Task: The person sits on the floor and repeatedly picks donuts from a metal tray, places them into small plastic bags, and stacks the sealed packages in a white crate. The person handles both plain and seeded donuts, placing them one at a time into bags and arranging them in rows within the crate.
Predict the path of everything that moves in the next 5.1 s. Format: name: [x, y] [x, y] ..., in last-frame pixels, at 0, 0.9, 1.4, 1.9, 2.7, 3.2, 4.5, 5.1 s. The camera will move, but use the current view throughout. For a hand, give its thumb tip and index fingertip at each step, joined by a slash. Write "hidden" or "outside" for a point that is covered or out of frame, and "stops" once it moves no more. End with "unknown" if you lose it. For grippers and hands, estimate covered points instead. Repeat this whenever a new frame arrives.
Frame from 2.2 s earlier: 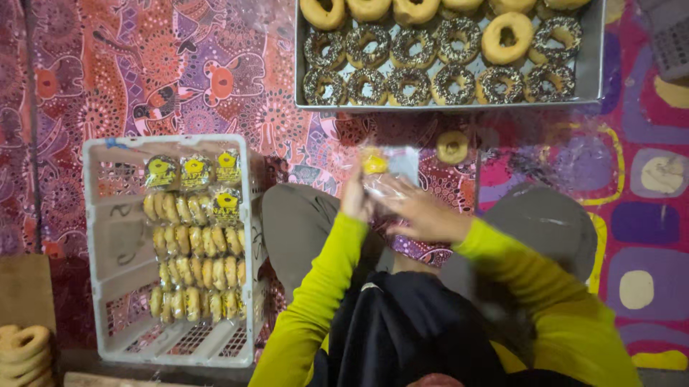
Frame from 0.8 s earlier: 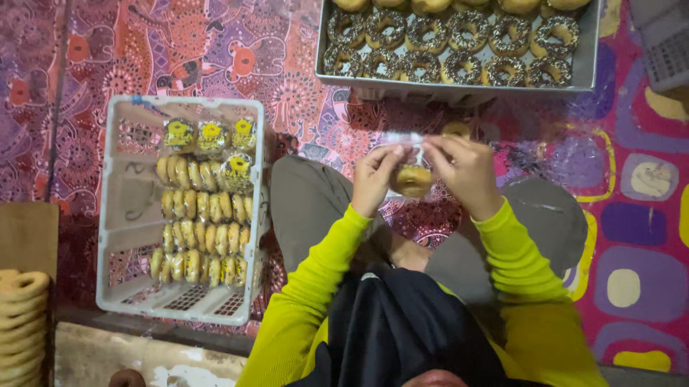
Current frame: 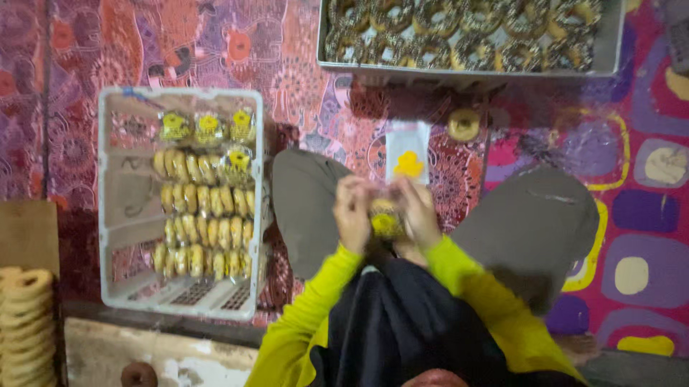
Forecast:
chocolate sprinkle donut: [385, 220] [470, 118] [470, 118] [470, 118] [470, 118] [470, 118] [470, 118] hidden
chocolate sprinkle donut: hidden hidden hidden hidden [412, 131] [459, 243] [424, 141] [480, 111]
clear bag with yellow logo: [385, 217] [470, 118] [470, 118] [470, 118] [470, 118] [470, 118] [470, 118] hidden
clear bag with yellow logo: [408, 154] [408, 154] [402, 146] [295, 103] [415, 136] [455, 233] [424, 141] [481, 111]
left hand: [362, 188]/[370, 187] [398, 175]/[391, 135] [384, 148]/[358, 130] [293, 108]/[305, 96] [410, 139]/[416, 125] [439, 197]/[445, 184] [378, 208]/[366, 178] [399, 178]/[395, 133]
right hand: [405, 176]/[395, 179] [422, 142]/[422, 134] [394, 154]/[394, 134] outside [432, 161]/[459, 123] [462, 189]/[461, 171] [436, 162]/[440, 153] [396, 148]/[396, 145]

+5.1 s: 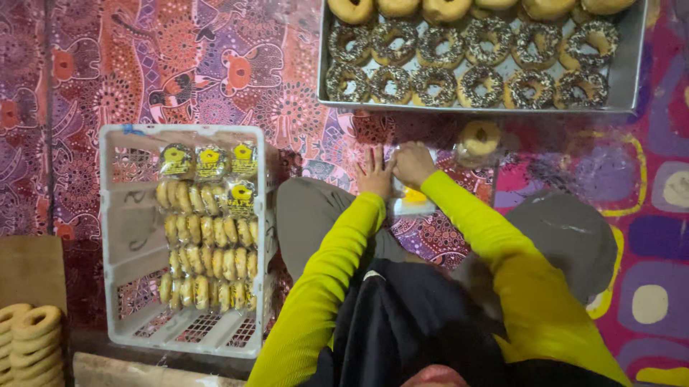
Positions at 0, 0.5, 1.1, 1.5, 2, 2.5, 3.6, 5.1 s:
chocolate sprinkle donut: [479, 140] [479, 140] [479, 140] [479, 140] [479, 140] [479, 140] hidden [208, 187]
chocolate sprinkle donut: [351, 6] [351, 6] [389, 96] [392, 185] [429, 189] [447, 290] [456, 152] hidden
clear bag with yellow logo: [479, 140] [479, 140] [479, 140] [479, 140] [479, 140] [479, 140] hidden [208, 187]
clear bag with yellow logo: [412, 191] [387, 154] [330, 137] [378, 156] [428, 185] [445, 281] [455, 152] hidden
left hand: [401, 200]/[395, 155] [367, 164]/[366, 151] [310, 129]/[331, 117] [384, 157]/[385, 130] [415, 187]/[406, 157] [439, 266]/[453, 258] [432, 166]/[427, 153] [198, 184]/[190, 209]
right hand: [397, 170]/[397, 167] [385, 195]/[384, 168] [399, 100]/[384, 96] [426, 193]/[414, 173] [438, 212]/[450, 195] [497, 224]/[492, 191] [458, 164]/[468, 156] [520, 201]/[512, 203]

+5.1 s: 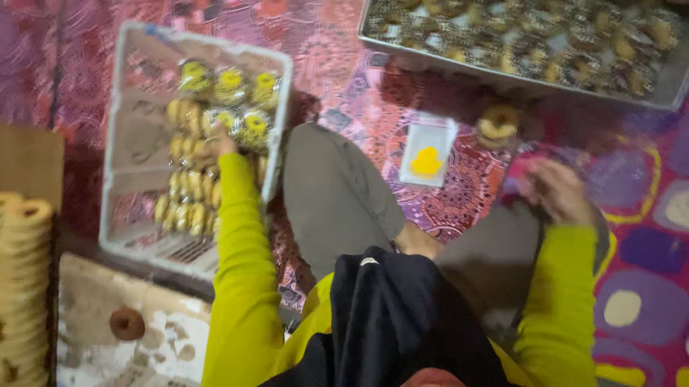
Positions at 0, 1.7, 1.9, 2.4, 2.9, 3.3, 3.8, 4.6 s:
chocolate sprinkle donut: hidden hidden hidden outside outside [434, 151] [450, 162] [457, 211]
clear bag with yellow logo: [427, 152] [427, 152] [427, 152] [430, 155] [366, 88] [421, 111] [440, 125] [457, 203]
left hand: [209, 119]/[197, 145] [329, 138]/[320, 126] [413, 178]/[411, 128] [398, 133]/[382, 115] [347, 80]/[370, 71] [419, 108]/[424, 88] [456, 141]/[462, 116] [447, 175]/[458, 167]
right hand: [543, 182]/[532, 183] [529, 162]/[532, 154] [431, 151]/[428, 139] [413, 156]/[421, 129] outside [457, 155]/[438, 143] [473, 179]/[473, 144] [491, 194]/[490, 181]

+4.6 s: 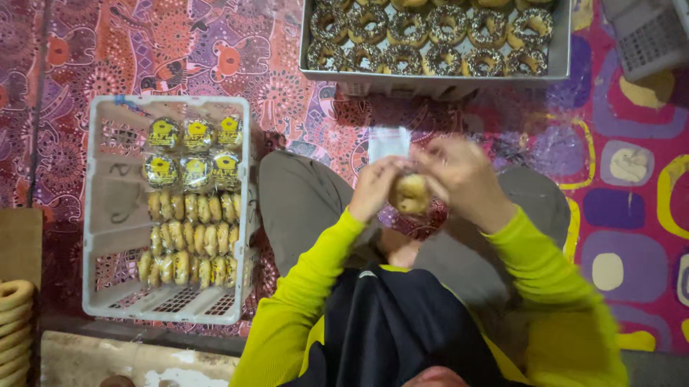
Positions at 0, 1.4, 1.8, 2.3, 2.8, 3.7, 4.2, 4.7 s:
chocolate sprinkle donut: [410, 193] [306, 160] [407, 144] [443, 137] stops
chocolate sprinkle donut: outside outside outside outside outside [406, 157] [409, 193] hidden
clear bag with yellow logo: [410, 188] [306, 161] [407, 144] [443, 137] stops
clear bag with yellow logo: [389, 147] [389, 147] [389, 147] [389, 147] [327, 124] [395, 129] [409, 187] hidden
left hand: [402, 171]/[411, 165] [304, 198]/[303, 198] [367, 189]/[356, 166] [381, 187]/[376, 142] [316, 125]/[337, 118] [399, 137]/[398, 122] [394, 166]/[404, 161] [410, 234]/[413, 227]
right hand: [433, 172]/[428, 160] [343, 183]/[341, 180] [412, 154]/[422, 151] [380, 159]/[388, 155] [404, 56]/[410, 37] [426, 163]/[424, 139] [422, 163]/[418, 152] [410, 251]/[399, 235]

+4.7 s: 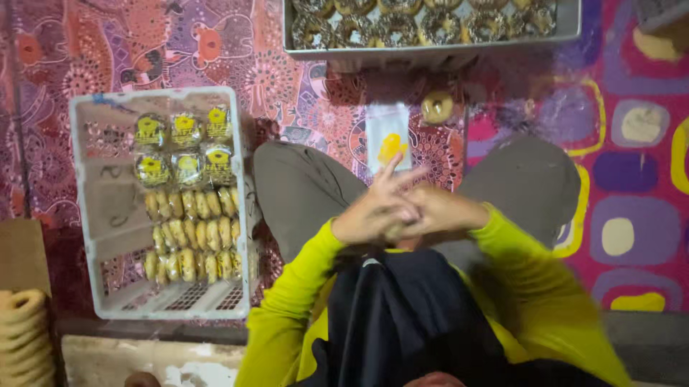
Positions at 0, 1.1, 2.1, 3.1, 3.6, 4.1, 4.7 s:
chocolate sprinkle donut: hidden hidden outside [400, 142] [412, 180] [355, 192] [305, 203]
clear bag with yellow logo: [389, 140] [389, 140] [361, 126] [386, 113] [412, 173] [356, 189] [305, 203]
left hand: [403, 221]/[406, 213] [382, 168]/[370, 119] [347, 130]/[369, 129] [402, 133]/[395, 110] [395, 152]/[403, 144] [416, 230]/[422, 230] [297, 222]/[291, 217]
right hand: [405, 234]/[393, 217] [417, 110]/[410, 103] [379, 179]/[362, 145] [427, 156]/[417, 136] [424, 145]/[423, 137] [418, 233]/[403, 216] [322, 207]/[324, 202]

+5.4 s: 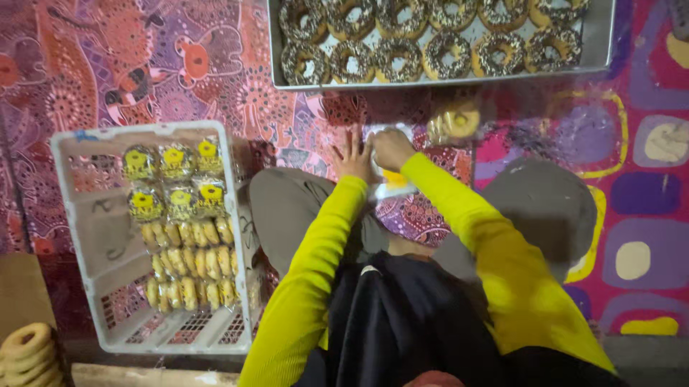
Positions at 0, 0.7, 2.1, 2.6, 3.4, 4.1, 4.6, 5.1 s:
chocolate sprinkle donut: [461, 119] [461, 119] [461, 119] [461, 119] [461, 119] [403, 223] [226, 231] [222, 235]
chocolate sprinkle donut: outside outside [381, 261] outside [324, 248] [389, 240] hidden hidden
clear bag with yellow logo: [461, 119] [461, 119] [461, 119] [461, 119] [461, 119] [403, 223] [226, 231] [222, 235]
clear bag with yellow logo: [393, 170] [374, 157] [390, 183] [405, 265] [321, 228] [399, 214] hidden hidden
left hand: [385, 182]/[370, 132] [348, 148]/[373, 142] [396, 193]/[356, 145] [391, 253]/[398, 241] [315, 244]/[307, 235] [394, 241]/[364, 186] [210, 238]/[223, 230] [370, 157]/[362, 147]
right hand: [375, 149]/[372, 142] [379, 200]/[364, 168] [412, 182]/[402, 176] [478, 173]/[473, 146] [340, 222]/[340, 211] [425, 208]/[403, 207] [347, 250]/[332, 250] [471, 127]/[479, 124]

